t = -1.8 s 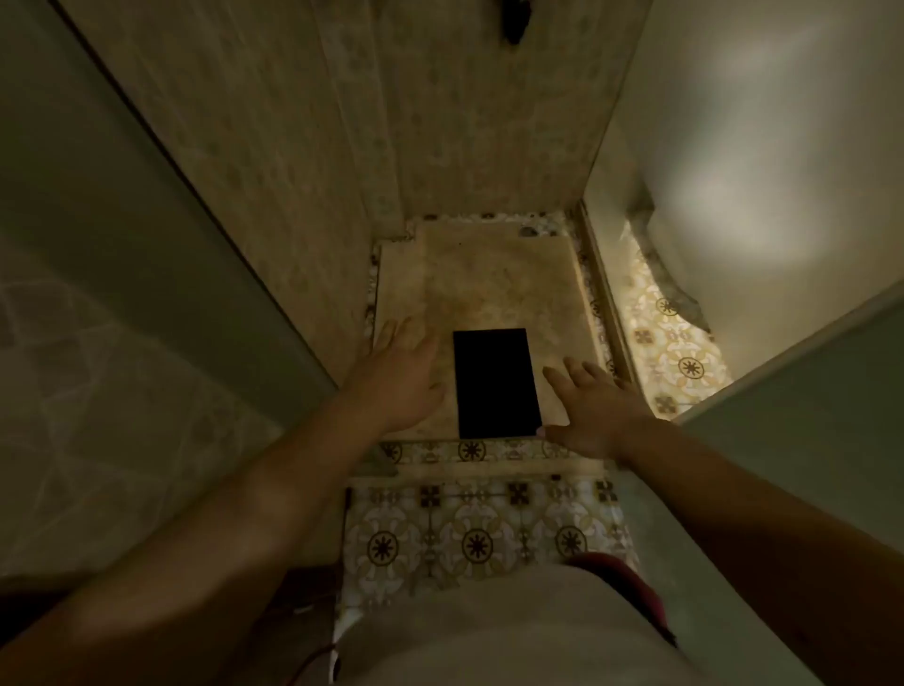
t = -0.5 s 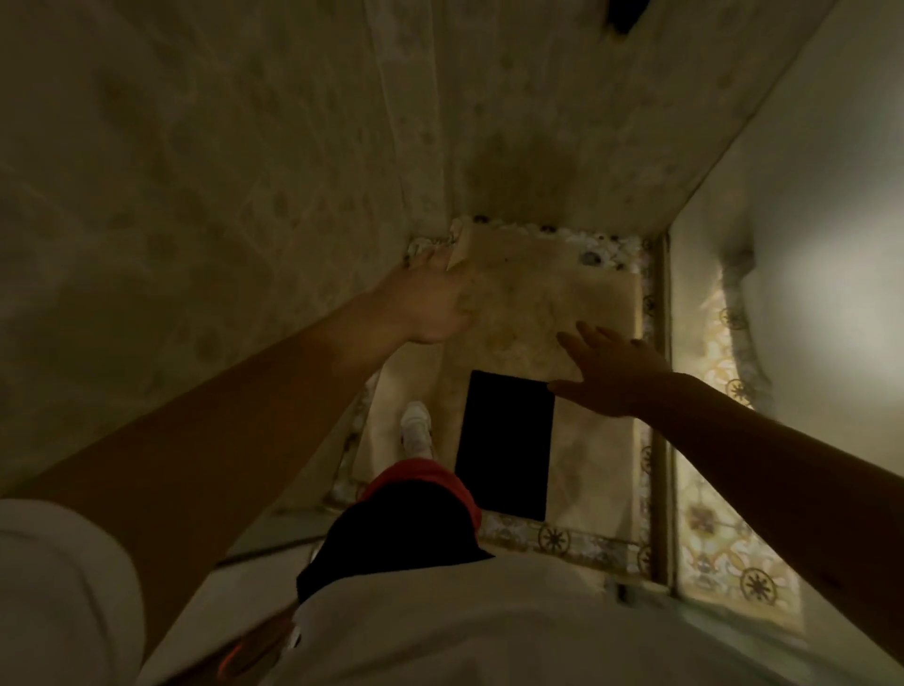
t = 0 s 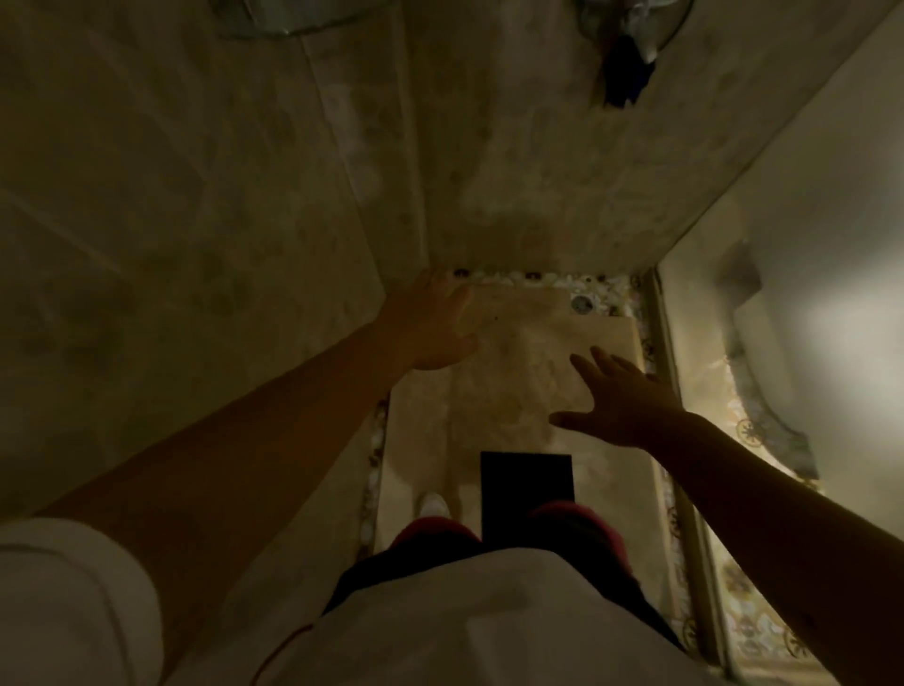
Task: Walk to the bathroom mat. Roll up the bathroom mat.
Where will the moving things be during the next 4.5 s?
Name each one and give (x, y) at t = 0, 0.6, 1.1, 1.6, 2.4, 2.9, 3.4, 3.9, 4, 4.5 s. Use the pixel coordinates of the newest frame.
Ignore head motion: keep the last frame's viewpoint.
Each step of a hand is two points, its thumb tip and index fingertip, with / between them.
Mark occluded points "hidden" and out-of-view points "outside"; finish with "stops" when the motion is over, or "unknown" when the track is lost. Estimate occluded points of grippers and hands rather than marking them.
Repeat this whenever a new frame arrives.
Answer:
black rubber bathroom mat: (523, 498) (523, 498) (523, 498) (523, 498) (523, 498) (523, 498) (523, 498) (523, 498) (523, 498) (526, 527)
left hand: (485, 335)/(473, 273) (538, 198)/(537, 152) (679, 168)/(695, 138) (787, 238)/(836, 248) (709, 345)/(750, 393) (676, 383)/(703, 441) (647, 437)/(655, 486) (554, 464)/(556, 496) (549, 463)/(551, 491) (544, 460)/(536, 472)
right hand: (550, 418)/(573, 350) (576, 248)/(599, 220) (678, 222)/(718, 207) (744, 269)/(777, 318) (613, 362)/(604, 428) (588, 377)/(572, 441) (580, 414)/(555, 457) (516, 450)/(511, 476) stops

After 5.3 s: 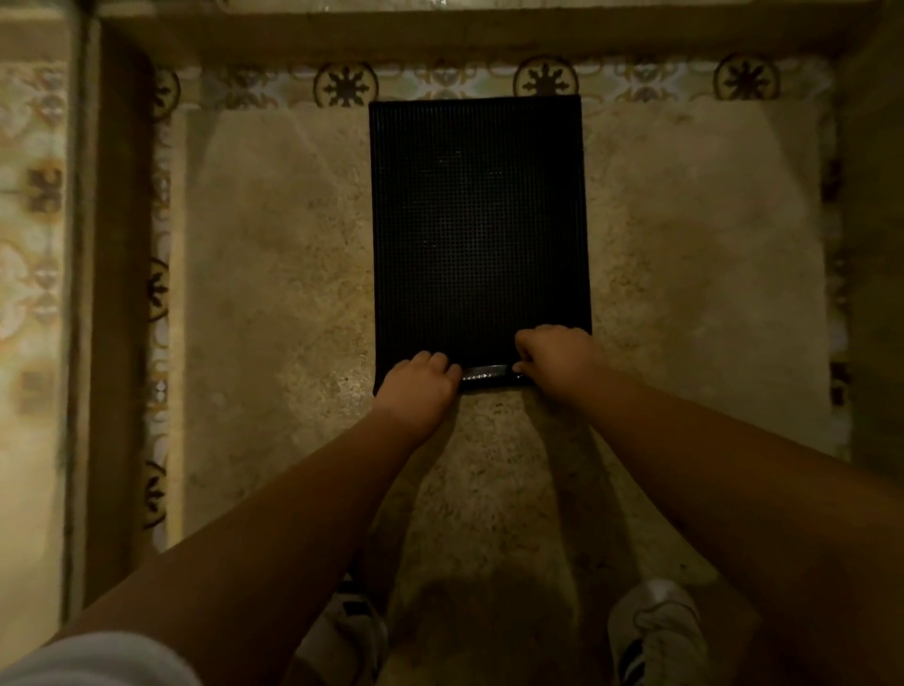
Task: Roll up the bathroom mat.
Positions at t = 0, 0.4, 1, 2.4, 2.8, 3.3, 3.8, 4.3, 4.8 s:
black rubber bathroom mat: (479, 243) (480, 243) (480, 242) (480, 241) (480, 236) (479, 228) (481, 224) (482, 218) (482, 228)
left hand: (440, 385)/(451, 366) (437, 387)/(454, 359) (453, 377)/(447, 363) (455, 375)/(464, 336) (471, 377)/(462, 320) (486, 386)/(475, 319) (492, 359)/(475, 290) (490, 338)/(473, 277) (478, 330)/(466, 296)
right hand: (515, 364)/(529, 359) (549, 387)/(525, 357) (532, 376)/(530, 360) (533, 354)/(543, 342) (527, 369)/(529, 333) (530, 339)/(521, 300) (500, 355)/(516, 289) (503, 324)/(512, 269) (503, 326)/(516, 310)

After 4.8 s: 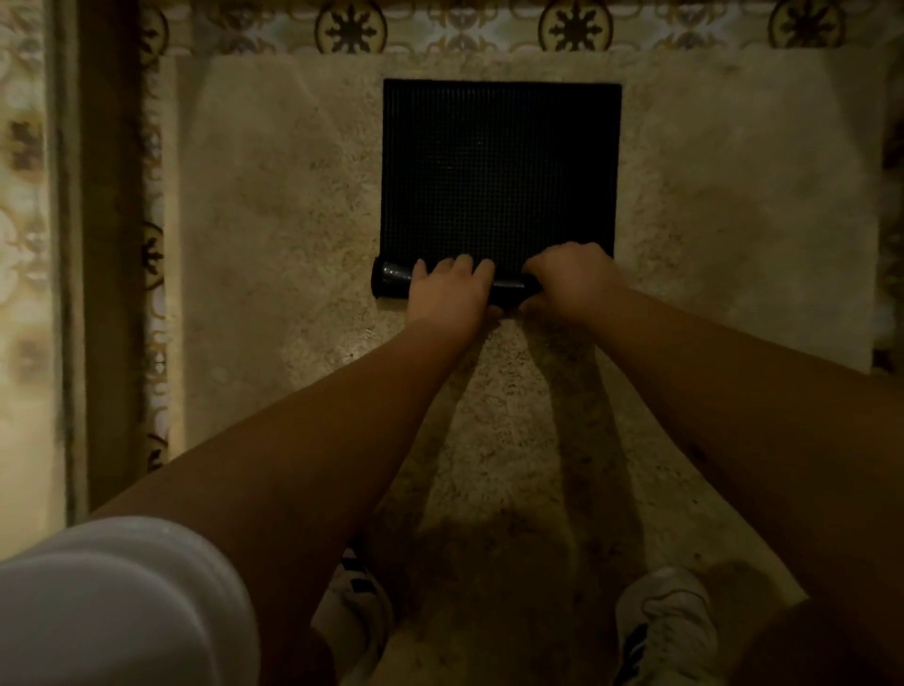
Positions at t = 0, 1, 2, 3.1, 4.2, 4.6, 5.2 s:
black rubber bathroom mat: (499, 195) (498, 234) (499, 214) (498, 233) (494, 252) (499, 246) (497, 224)
left hand: (492, 306)/(480, 269) (501, 344)/(488, 271) (482, 292)/(490, 235) (500, 282)/(497, 241) (504, 294)/(483, 253) (492, 276)/(486, 237) (486, 237)/(469, 204)
right hand: (520, 302)/(534, 285) (522, 331)/(519, 280) (534, 280)/(526, 234) (526, 308)/(546, 255) (542, 303)/(557, 253) (546, 294)/(568, 224) (559, 244)/(578, 192)

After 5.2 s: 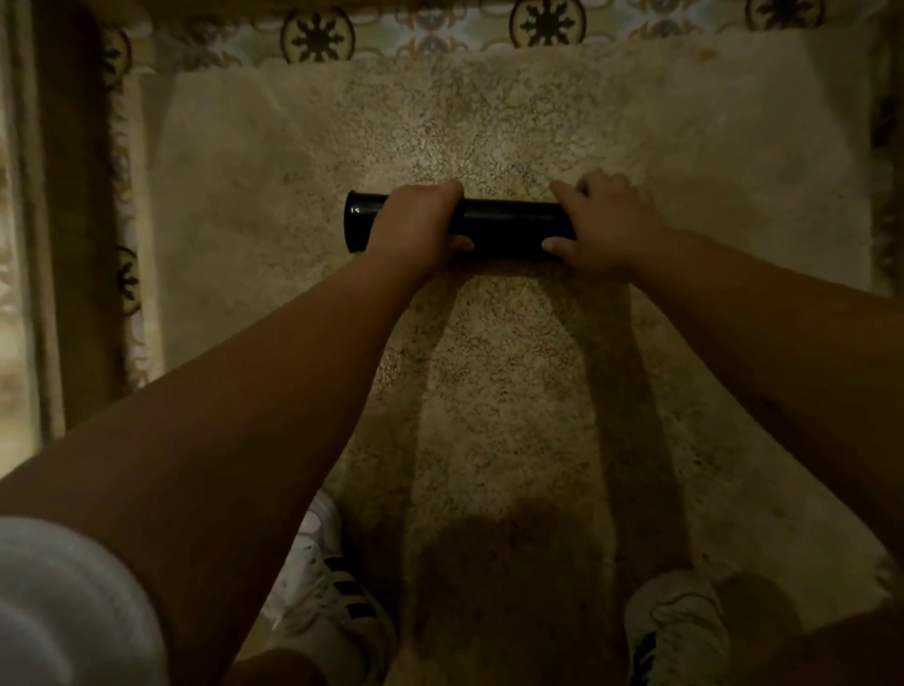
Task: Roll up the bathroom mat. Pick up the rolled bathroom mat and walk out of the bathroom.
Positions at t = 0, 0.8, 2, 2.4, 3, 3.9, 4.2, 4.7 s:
black rubber bathroom mat: (477, 228) (473, 208) (464, 150) hidden hidden hidden hidden hidden
left hand: (466, 243)/(446, 210) (372, 224)/(373, 168) (308, 154)/(308, 105) unknown
right hand: (543, 245)/(559, 190) (585, 226)/(577, 175) (595, 154)/(602, 127) unknown

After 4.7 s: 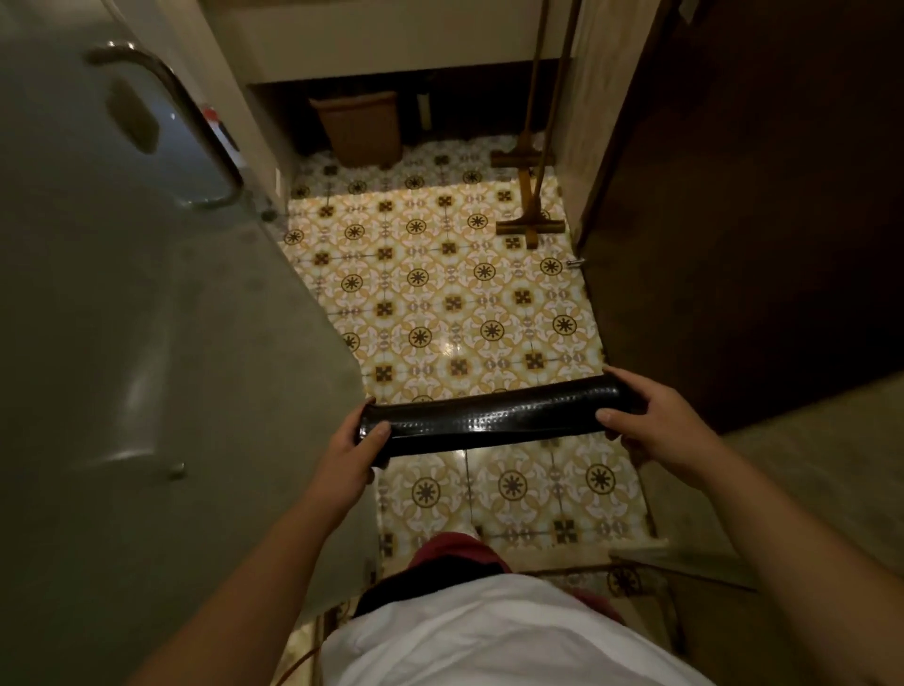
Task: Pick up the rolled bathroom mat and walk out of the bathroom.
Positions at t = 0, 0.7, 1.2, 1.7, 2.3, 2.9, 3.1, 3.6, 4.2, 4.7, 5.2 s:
black rubber bathroom mat: (499, 416) (499, 270) (489, 191) (392, 122) (304, 72) (176, 82) (128, 73) (46, 85) (9, 52) (39, 43) (90, 52)
left hand: (384, 423)/(377, 400) (411, 278)/(396, 271) (411, 200)/(395, 195) (323, 141)/(312, 142) (255, 97)/(240, 110) (133, 107)/(121, 125) (81, 98)/(68, 114) outside outside outside (47, 52)/(51, 49)
right hand: (596, 415)/(601, 366) (574, 245)/(571, 228) (554, 161)/(548, 155) (444, 86)/(439, 86) (335, 42)/(326, 38) (200, 49)/(195, 51) (152, 39)/(147, 41) (79, 64)/(77, 69) (35, 23)/(52, 33) (81, 38)/(86, 33) (124, 52)/(133, 46)

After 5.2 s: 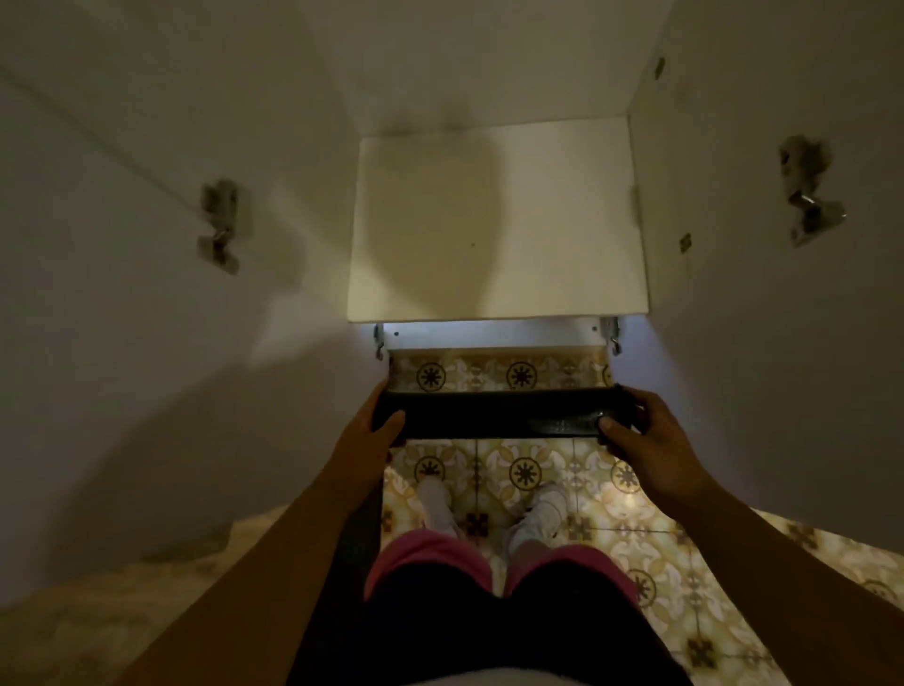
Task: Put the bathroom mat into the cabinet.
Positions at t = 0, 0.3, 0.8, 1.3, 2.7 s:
black rubber bathroom mat: (508, 414) (487, 369) (474, 339) (453, 320) (400, 314)
left hand: (402, 414)/(394, 382) (416, 365)/(407, 348) (430, 341)/(422, 326) (419, 341)/(402, 322) (418, 339)/(389, 333)
right hand: (603, 422)/(614, 392) (550, 375)/(562, 357) (517, 340)/(523, 326) (491, 308)/(492, 298) (403, 321)/(409, 298)

